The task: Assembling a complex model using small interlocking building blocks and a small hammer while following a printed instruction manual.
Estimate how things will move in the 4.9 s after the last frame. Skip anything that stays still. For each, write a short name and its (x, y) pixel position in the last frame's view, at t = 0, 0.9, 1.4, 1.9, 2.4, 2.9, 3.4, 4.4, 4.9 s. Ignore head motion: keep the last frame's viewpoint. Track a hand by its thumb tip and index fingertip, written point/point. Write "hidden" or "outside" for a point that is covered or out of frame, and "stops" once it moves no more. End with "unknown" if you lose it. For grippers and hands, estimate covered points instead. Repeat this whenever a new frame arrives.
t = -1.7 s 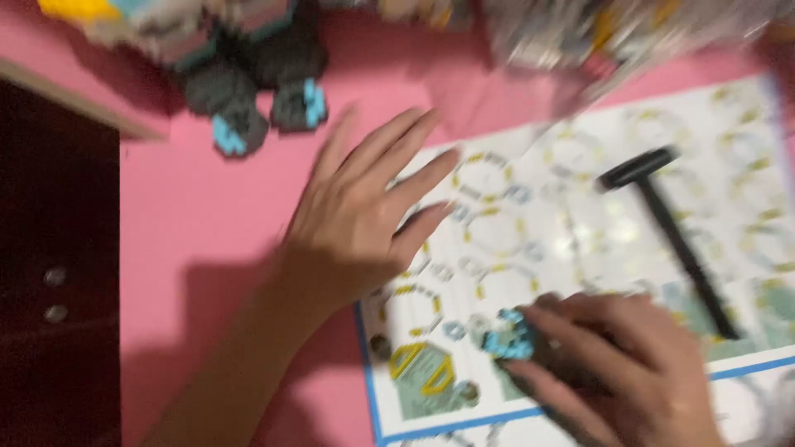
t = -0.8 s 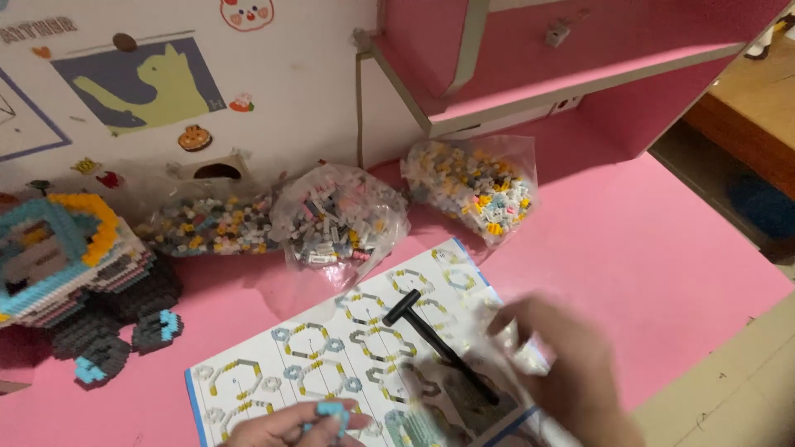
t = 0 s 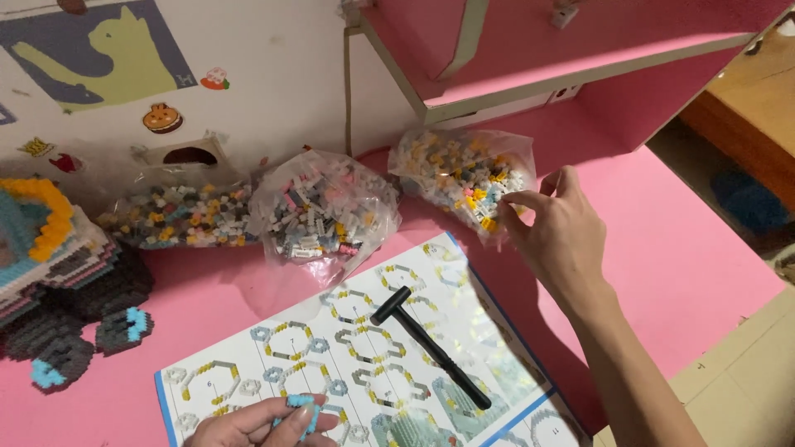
light blue and dark block ring assembly: (299, 413) (300, 411) (299, 414) (304, 417) (289, 383) (266, 362) (261, 370) (256, 364) (265, 366)
small light blue brick: hidden hidden hidden hidden hidden (311, 329) (322, 337) (308, 357) (294, 369)
left hand: (340, 409)/(348, 400) (345, 406)/(345, 396) (338, 412)/(332, 402) (332, 414)/(323, 404) (300, 396)/(308, 395) (263, 373)/(297, 360) (278, 392)/(280, 366) (259, 373)/(282, 395) (266, 373)/(289, 396)
right hand: (496, 217)/(510, 194) (505, 208)/(516, 193) (505, 198)/(514, 186) (509, 196)/(517, 184) (522, 247)/(526, 263) (303, 349)/(301, 327) (321, 326)/(306, 330) (318, 365)/(303, 355) (304, 375)/(291, 356)

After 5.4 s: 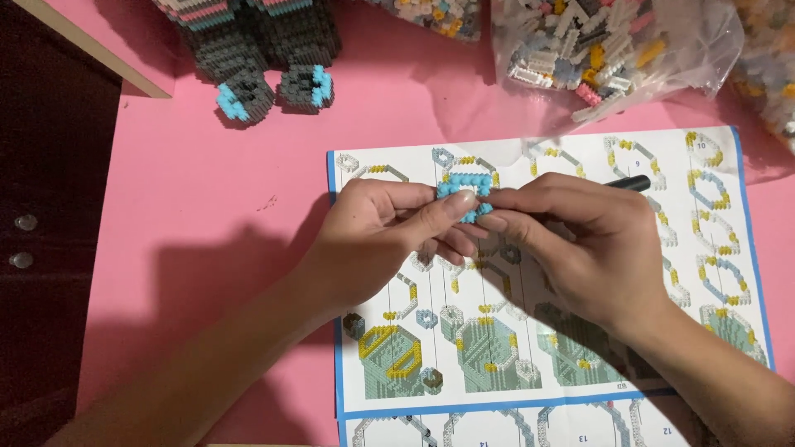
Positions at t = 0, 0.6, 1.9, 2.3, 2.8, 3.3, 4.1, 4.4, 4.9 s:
right hand: (491, 221)/(489, 200) (514, 210)/(506, 196) (505, 222)/(494, 212) (503, 217)/(492, 211) (499, 217)/(489, 211) (494, 217)/(484, 207) (489, 211)/(482, 205) stops

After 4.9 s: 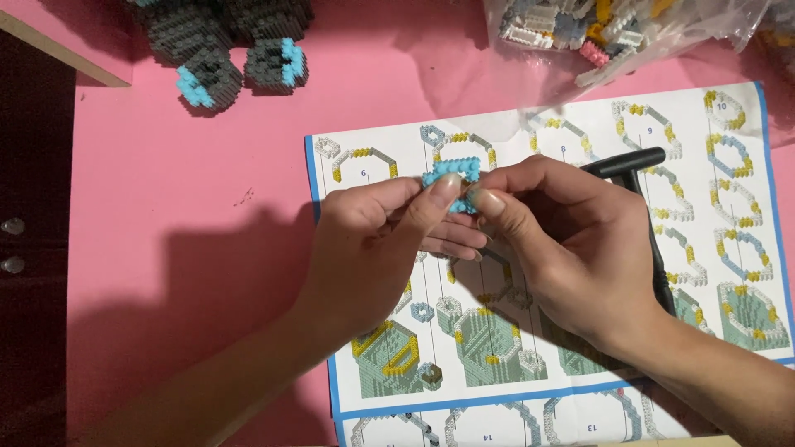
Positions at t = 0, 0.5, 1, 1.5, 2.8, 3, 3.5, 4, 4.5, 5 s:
light blue and dark block ring assembly: (452, 183) (452, 181) (450, 170) (460, 175) (491, 238) (477, 234) stops
small black hammer: (648, 223) (648, 223) (648, 223) (648, 223) (648, 223) (648, 223) (645, 227) (683, 276) (602, 269) (593, 277)
left hand: (455, 184)/(472, 213) (455, 185)/(474, 202) (457, 172)/(473, 200) (460, 180)/(480, 201) (490, 234)/(470, 209) (512, 288)/(471, 177) (479, 268)/(470, 216) (479, 260)/(465, 215) (468, 266)/(468, 218) (467, 260)/(468, 217)
right hand: (483, 197)/(479, 191) (482, 194)/(477, 196) (486, 191)/(477, 183) (482, 216)/(469, 176) (604, 93)/(634, 142) (629, 80)/(627, 102) (661, 283)/(698, 268) (733, 337)/(746, 307) (630, 327)/(632, 318) (620, 333)/(631, 323)

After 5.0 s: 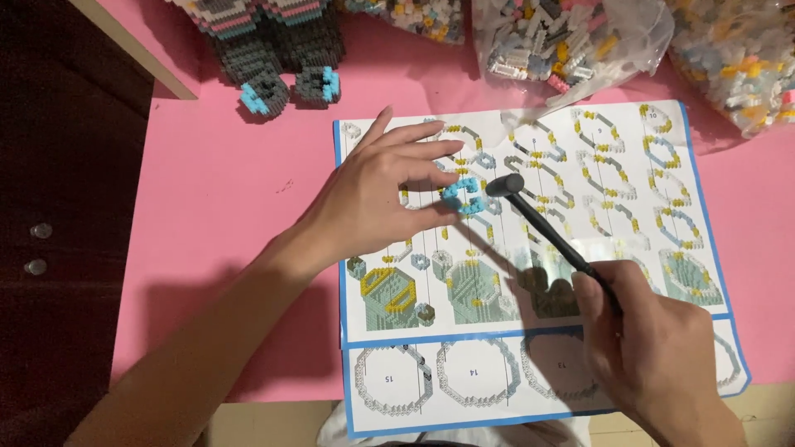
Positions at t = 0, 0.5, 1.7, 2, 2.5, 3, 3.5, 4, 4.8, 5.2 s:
light blue and dark block ring assembly: (463, 196) (460, 199) (461, 200) (459, 201) (460, 201) (461, 201) (474, 206) (451, 202) (444, 236) (438, 240)
small black hammer: (556, 242) (539, 248) (534, 225) (526, 241) (550, 245) (590, 206) (629, 213) (619, 221) stops
left hand: (457, 220)/(458, 189) (451, 230)/(459, 192) (458, 226)/(447, 195) (459, 227)/(448, 195) (460, 225)/(448, 197) (460, 226)/(453, 193) (481, 238)/(452, 204) (418, 122)/(414, 158) (419, 131)/(413, 161) (419, 131)/(413, 163)
right hand: (581, 291)/(590, 286) (568, 299)/(574, 293) (556, 269)/(560, 274) (557, 286)/(561, 288) (581, 293)/(586, 292) (617, 252)/(610, 257) (647, 241)/(658, 239) (588, 264)/(608, 248) (451, 278)/(474, 232) (436, 296)/(461, 235)

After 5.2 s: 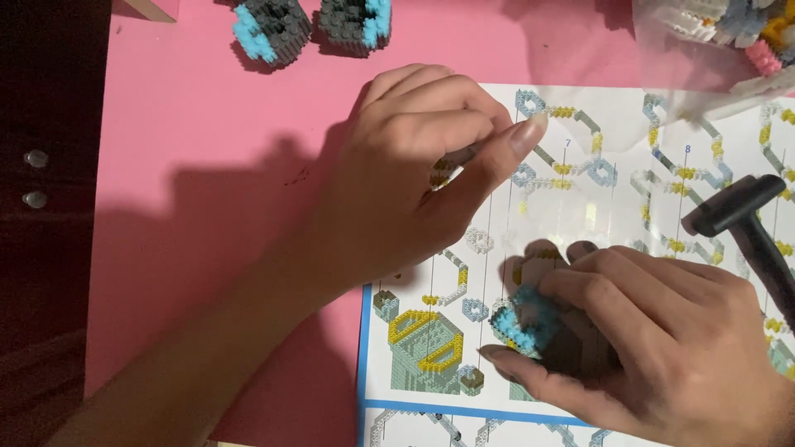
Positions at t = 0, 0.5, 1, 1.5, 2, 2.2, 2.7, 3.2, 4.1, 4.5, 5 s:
light blue and dark block ring assembly: (523, 322) (558, 339) (724, 241) (661, 239) (714, 268) (728, 256) (721, 243) (710, 247) (728, 265) (677, 264) (669, 247)
left hand: (533, 136)/(496, 173) (564, 143)/(537, 150) (603, 224)/(625, 173) (588, 195)/(597, 185) (597, 192)/(593, 212) (614, 180)/(608, 200) (614, 182)/(612, 191) (616, 199)/(619, 197) (641, 235)/(653, 218) (608, 252)/(612, 212) (605, 257)/(586, 253)
right hand: (490, 356)/(542, 278) (517, 341)/(544, 278) (602, 252)/(671, 205) outside (726, 118)/(756, 64) (714, 57)/outside outside outside outside outside (713, 241)/(695, 218)

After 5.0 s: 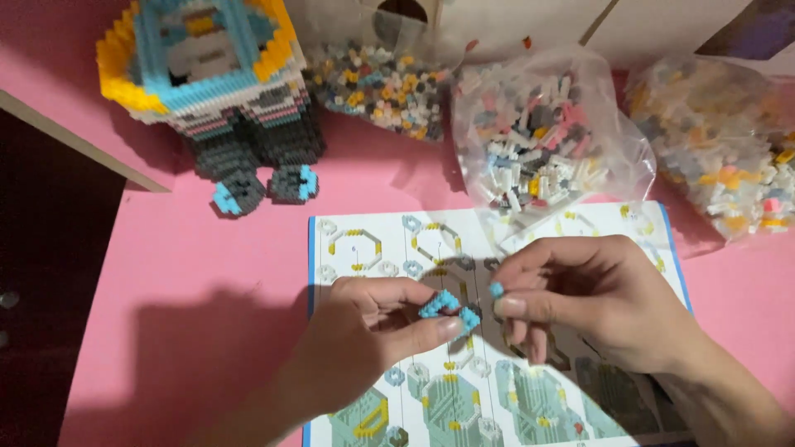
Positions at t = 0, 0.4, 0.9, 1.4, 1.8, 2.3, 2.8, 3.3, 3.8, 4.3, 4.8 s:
light blue and dark block ring assembly: (450, 314) (434, 292) (441, 321) (437, 334) (434, 330) (434, 330) (432, 337) stops
small light blue brick: (496, 289) (496, 294) (474, 313) (465, 326) (458, 322) (459, 323) stops
left hand: (458, 328)/(452, 327) (434, 298)/(446, 285) (433, 302)/(465, 309) (434, 319)/(461, 315) (432, 316)/(454, 305) (430, 313)/(454, 312) (430, 320)/(457, 319) (431, 322)/(456, 323) (430, 322)/(454, 330) (431, 322)/(453, 334) (430, 317)/(450, 340)
right hand: (505, 308)/(497, 295) (505, 307)/(497, 292) (486, 323)/(471, 316) (483, 332)/(462, 321) (480, 334)/(460, 314) (472, 335)/(458, 314) (481, 334)/(465, 342) (473, 337)/(461, 350) (474, 336)/(460, 340) stops

